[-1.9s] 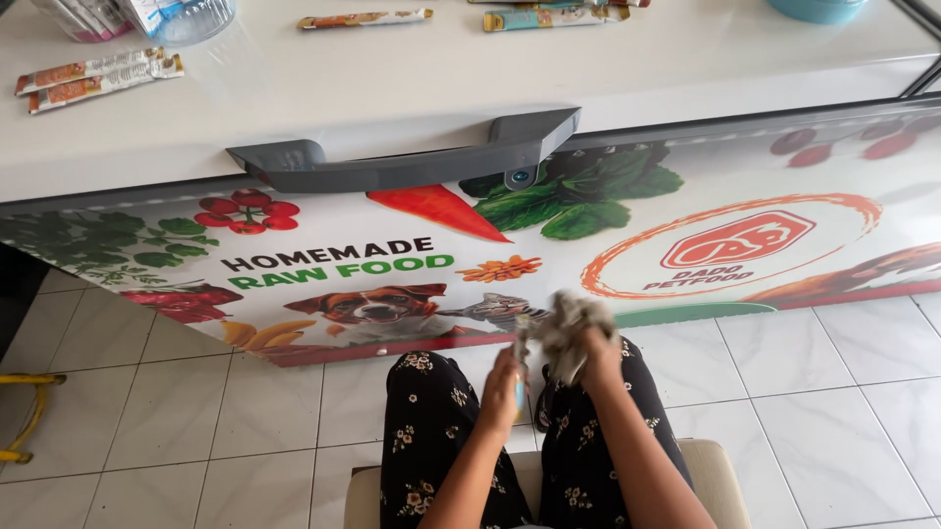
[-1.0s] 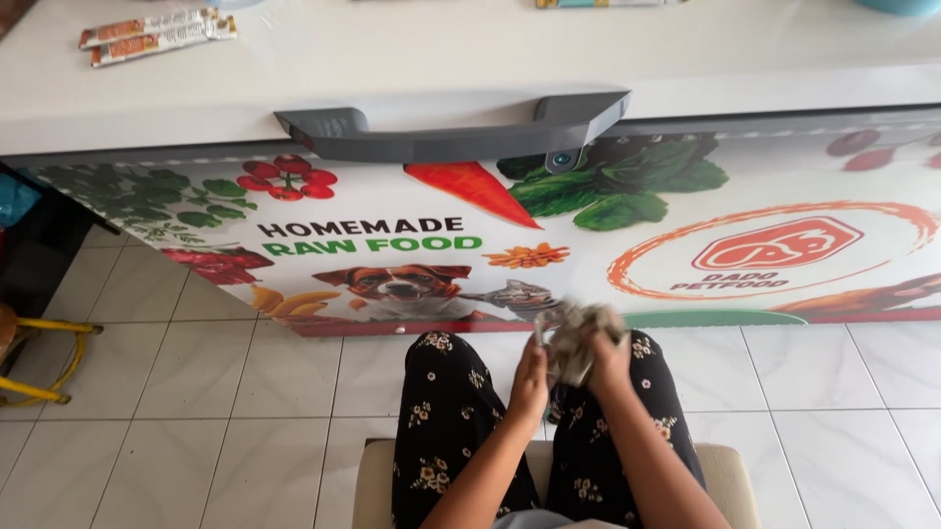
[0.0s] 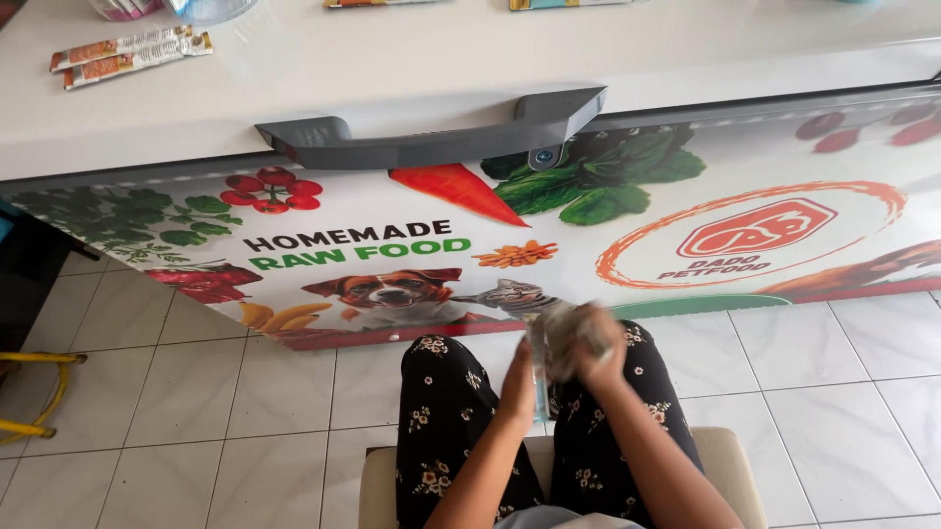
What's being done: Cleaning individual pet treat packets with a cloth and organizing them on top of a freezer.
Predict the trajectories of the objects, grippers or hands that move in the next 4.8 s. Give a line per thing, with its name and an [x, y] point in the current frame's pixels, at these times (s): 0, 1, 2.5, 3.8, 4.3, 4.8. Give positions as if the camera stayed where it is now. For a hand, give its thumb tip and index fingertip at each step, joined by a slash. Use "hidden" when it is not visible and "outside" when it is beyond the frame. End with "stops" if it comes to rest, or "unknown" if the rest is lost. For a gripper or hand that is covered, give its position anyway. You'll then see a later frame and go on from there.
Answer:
grey-beige cleaning cloth: [568, 336] [573, 331] [548, 374] [545, 363] [541, 363] [532, 362]
teal and white treat packet: [538, 370] [527, 363] [518, 342] [160, 120] [176, 56] [116, 47]
left hand: [526, 340]/[544, 335] [511, 340]/[514, 322] [517, 347]/[533, 351] [179, 143]/[171, 136] [185, 70]/[186, 61] [375, 79]/[360, 9]
right hand: [572, 339]/[571, 330] [572, 336]/[568, 326] [547, 366]/[544, 351] [543, 342]/[540, 336] [536, 347]/[531, 338] [532, 342]/[528, 338]

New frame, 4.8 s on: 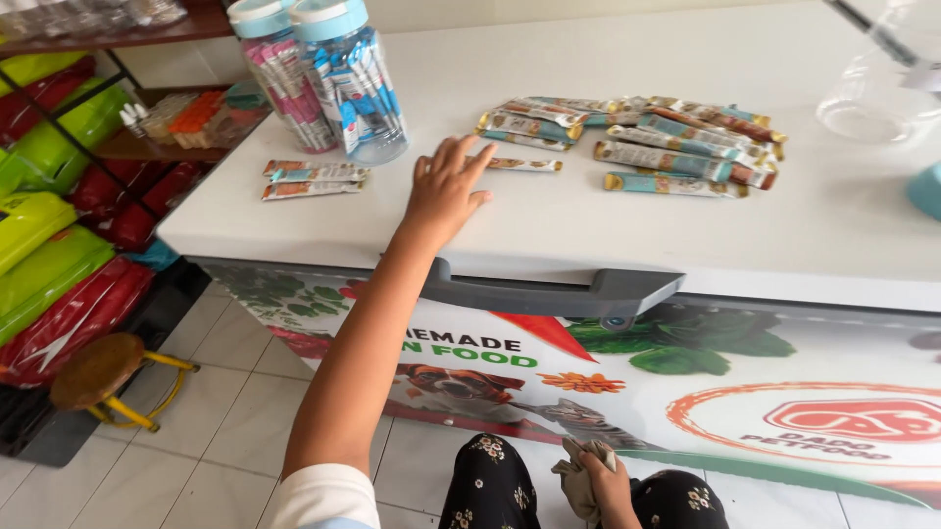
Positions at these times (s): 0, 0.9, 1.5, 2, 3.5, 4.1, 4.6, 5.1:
grey-beige cleaning cloth: [582, 475] [569, 422] [623, 449] [586, 468] [620, 471] [627, 474] [569, 486] [651, 476]
orange and white treat packet: [513, 165] [519, 328] [566, 466] [568, 436] [595, 465] [587, 483] [546, 441] [591, 483]
left hand: [485, 198]/[485, 147] [529, 347]/[515, 324] [575, 458]/[579, 441] [565, 429]/[581, 420] [579, 461]/[603, 448] [588, 471]/[604, 471] [536, 434]/[554, 424] [588, 470]/[605, 475]
right hand: [586, 453]/[583, 447] [592, 419]/[582, 405] [623, 442]/[630, 432] [594, 472]/[595, 456] [623, 466]/[625, 450] [636, 477]/[634, 467] [572, 505]/[571, 492] [643, 475]/[643, 462]

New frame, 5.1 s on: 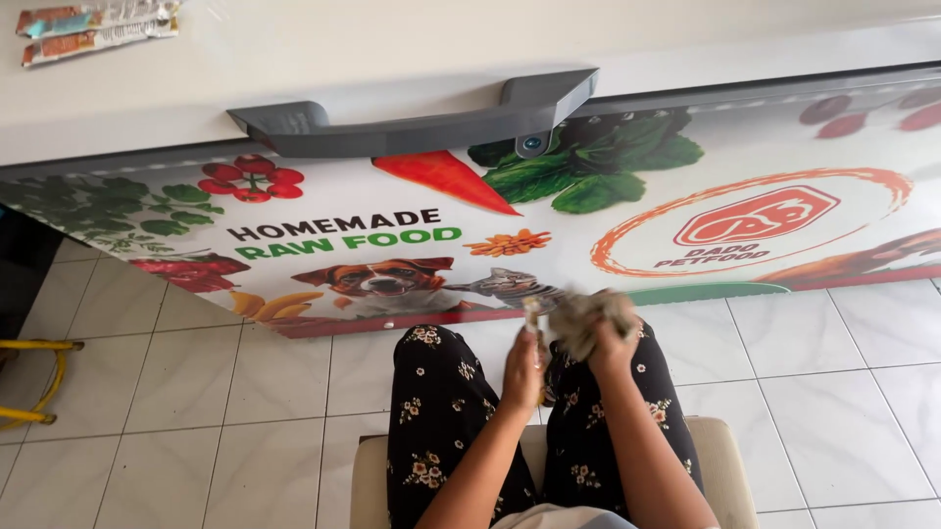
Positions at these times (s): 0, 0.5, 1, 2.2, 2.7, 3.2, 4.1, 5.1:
grey-beige cleaning cloth: [591, 320] [533, 351] [524, 389] [523, 386] [535, 363] [527, 399] [561, 374] [537, 401]
orange and white treat packet: [538, 345] [526, 327] [481, 320] [480, 326] [501, 328] [491, 329] [538, 352] [497, 324]
left hand: [534, 335]/[549, 337] [514, 331]/[531, 323] [477, 314]/[499, 316] [472, 316]/[478, 303] [503, 334]/[507, 318] [482, 325]/[490, 313] [533, 351]/[543, 335] [487, 323]/[495, 297]
right hand: [583, 321]/[583, 310] [546, 343]/[547, 326] [528, 382]/[518, 355] [533, 391]/[520, 373] [536, 365]/[536, 354] [525, 401]/[523, 384] [562, 366]/[557, 350] [535, 410]/[522, 389]

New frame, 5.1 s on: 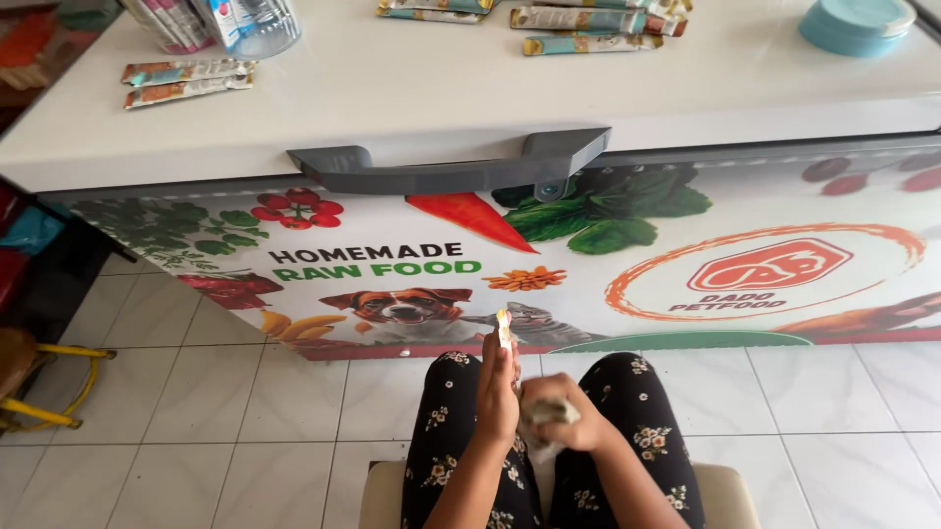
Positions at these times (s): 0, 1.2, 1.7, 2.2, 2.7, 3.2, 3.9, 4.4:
grey-beige cleaning cloth: [544, 419] [530, 340] [558, 367] [548, 357] [532, 356] [527, 355] [550, 335] [573, 385]
orange and white treat packet: [507, 344] [512, 389] [255, 218] [213, 75] [194, 67] stops
teal and white treat packet: [435, 3] [435, 3] [435, 3] [435, 3] [435, 3] [448, 3] [476, 289] [562, 356]
left hand: [499, 343]/[507, 319] [498, 356]/[506, 336] [286, 223]/[287, 197] [247, 85]/[231, 59] [400, 56]/outside [441, 18]/[448, 29] [459, 285]/[473, 277] [546, 350]/[571, 333]
right hand: [543, 427]/[531, 407] [538, 348]/[530, 329] [562, 347]/[546, 340] [549, 334]/[536, 335] [534, 336]/[523, 337] [532, 332]/[522, 334] [567, 320]/[546, 311] [575, 380]/[574, 359]

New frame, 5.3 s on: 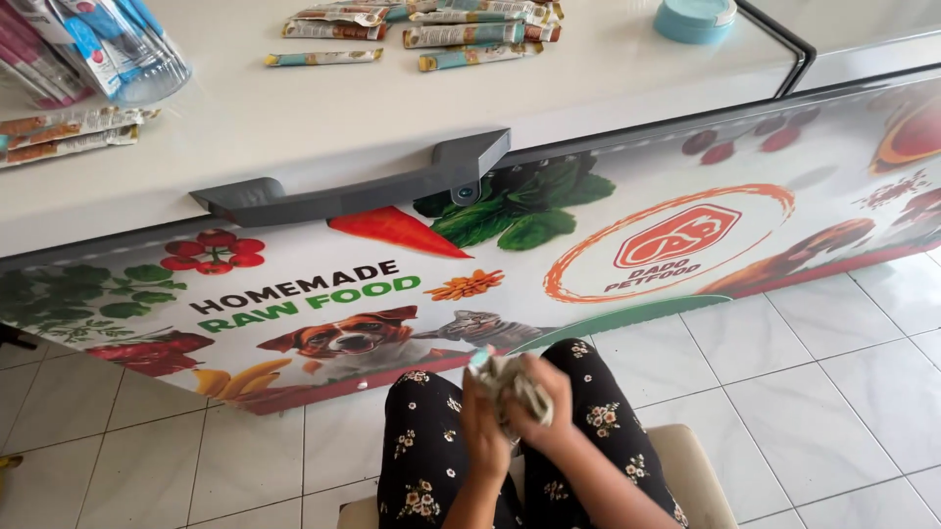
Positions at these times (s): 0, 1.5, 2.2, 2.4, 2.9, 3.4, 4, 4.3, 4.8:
grey-beige cleaning cloth: [520, 392] [568, 385] [543, 411] [565, 333] [571, 374] [561, 378] [560, 389] [548, 403] [539, 428]
teal and white treat packet: [490, 382] [523, 404] [497, 380] [507, 393] [524, 421] [543, 450] [518, 392] [523, 399] [507, 392]
left hand: [481, 387]/[483, 356] [518, 370]/[516, 344] [492, 378]/[503, 342] [489, 372]/[502, 334] [526, 383]/[539, 347] [509, 395]/[520, 358] [509, 382]/[526, 351] [510, 384]/[515, 361] [493, 381]/[519, 358]
right hand: [516, 382]/[518, 364] [590, 386]/[597, 351] [544, 439]/[541, 413] [552, 355]/[552, 332] [572, 378]/[561, 358] [552, 384]/[548, 358] [563, 391]/[546, 363] [559, 396]/[553, 376] [537, 437]/[526, 404]

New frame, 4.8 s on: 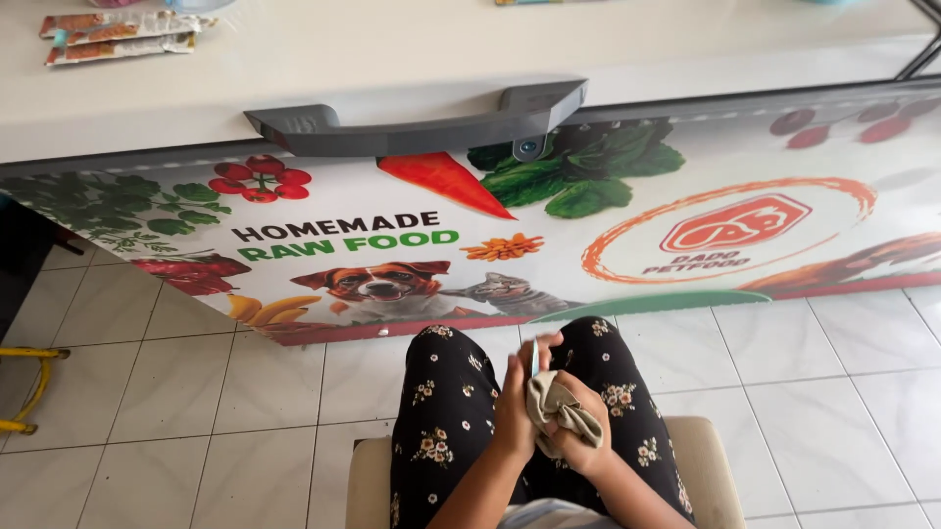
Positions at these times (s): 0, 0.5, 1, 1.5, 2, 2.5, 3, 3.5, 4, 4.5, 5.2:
grey-beige cleaning cloth: [560, 413] [535, 445] [540, 413] [534, 369] [540, 345] [528, 347] [530, 339] [524, 348] [580, 375] [601, 398] [617, 352]
teal and white treat packet: [535, 373] [464, 379] [484, 379] [447, 346] outside [202, 11] [151, 16] [151, 16] [151, 16] [151, 16] hidden
teal and white treat packet: outside outside outside outside outside outside outside [475, 48] [551, 313] [590, 350] [567, 350]
left hand: [520, 359]/[549, 340] [446, 366]/[471, 328] [473, 374]/[482, 336] [440, 323]/[447, 282] [143, 29]/outside [213, 38]/[190, 14] [401, 21]/outside [401, 102]/[409, 77] [521, 326]/[545, 316] [575, 361]/[595, 346] [563, 374]/[572, 371]
right hand: [557, 422]/[551, 387] [551, 460]/[530, 425] [545, 436]/[538, 409] [537, 375]/[528, 352] [544, 319]/[539, 317] [529, 325]/[525, 323] [540, 314]/[533, 311] [531, 323]/[525, 317] [589, 374]/[586, 346] [612, 381]/[618, 356] [621, 358]/[621, 335]

